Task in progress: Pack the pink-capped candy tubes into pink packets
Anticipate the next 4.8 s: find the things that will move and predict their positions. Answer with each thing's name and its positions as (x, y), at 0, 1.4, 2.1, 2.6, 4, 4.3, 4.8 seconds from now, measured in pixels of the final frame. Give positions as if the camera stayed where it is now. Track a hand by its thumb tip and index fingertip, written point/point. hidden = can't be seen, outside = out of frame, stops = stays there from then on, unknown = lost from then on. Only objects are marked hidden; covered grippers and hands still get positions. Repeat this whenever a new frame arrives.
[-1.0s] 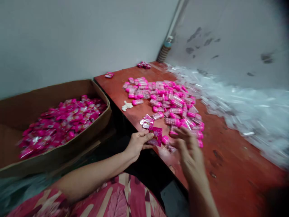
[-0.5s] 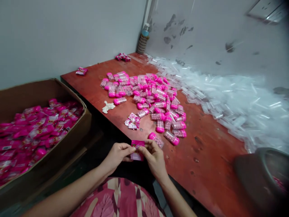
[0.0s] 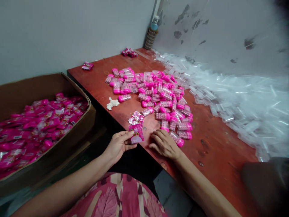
pink candy packet: (136, 133) (142, 130) (144, 129) (147, 133) hidden hidden hidden
pink candy packet: hidden hidden hidden hidden (139, 120) (144, 126) (145, 134)
left hand: (133, 133)/(134, 134) (139, 128)/(140, 130) (148, 135)/(148, 138) (151, 140)/(150, 143) (139, 124)/(141, 121) (143, 129)/(142, 119) (146, 136)/(145, 138)
right hand: (149, 147)/(150, 139) (148, 146)/(145, 145) (144, 146)/(144, 149) (145, 145)/(144, 148) (148, 133)/(148, 131) (149, 127)/(152, 123) (172, 137)/(172, 131)

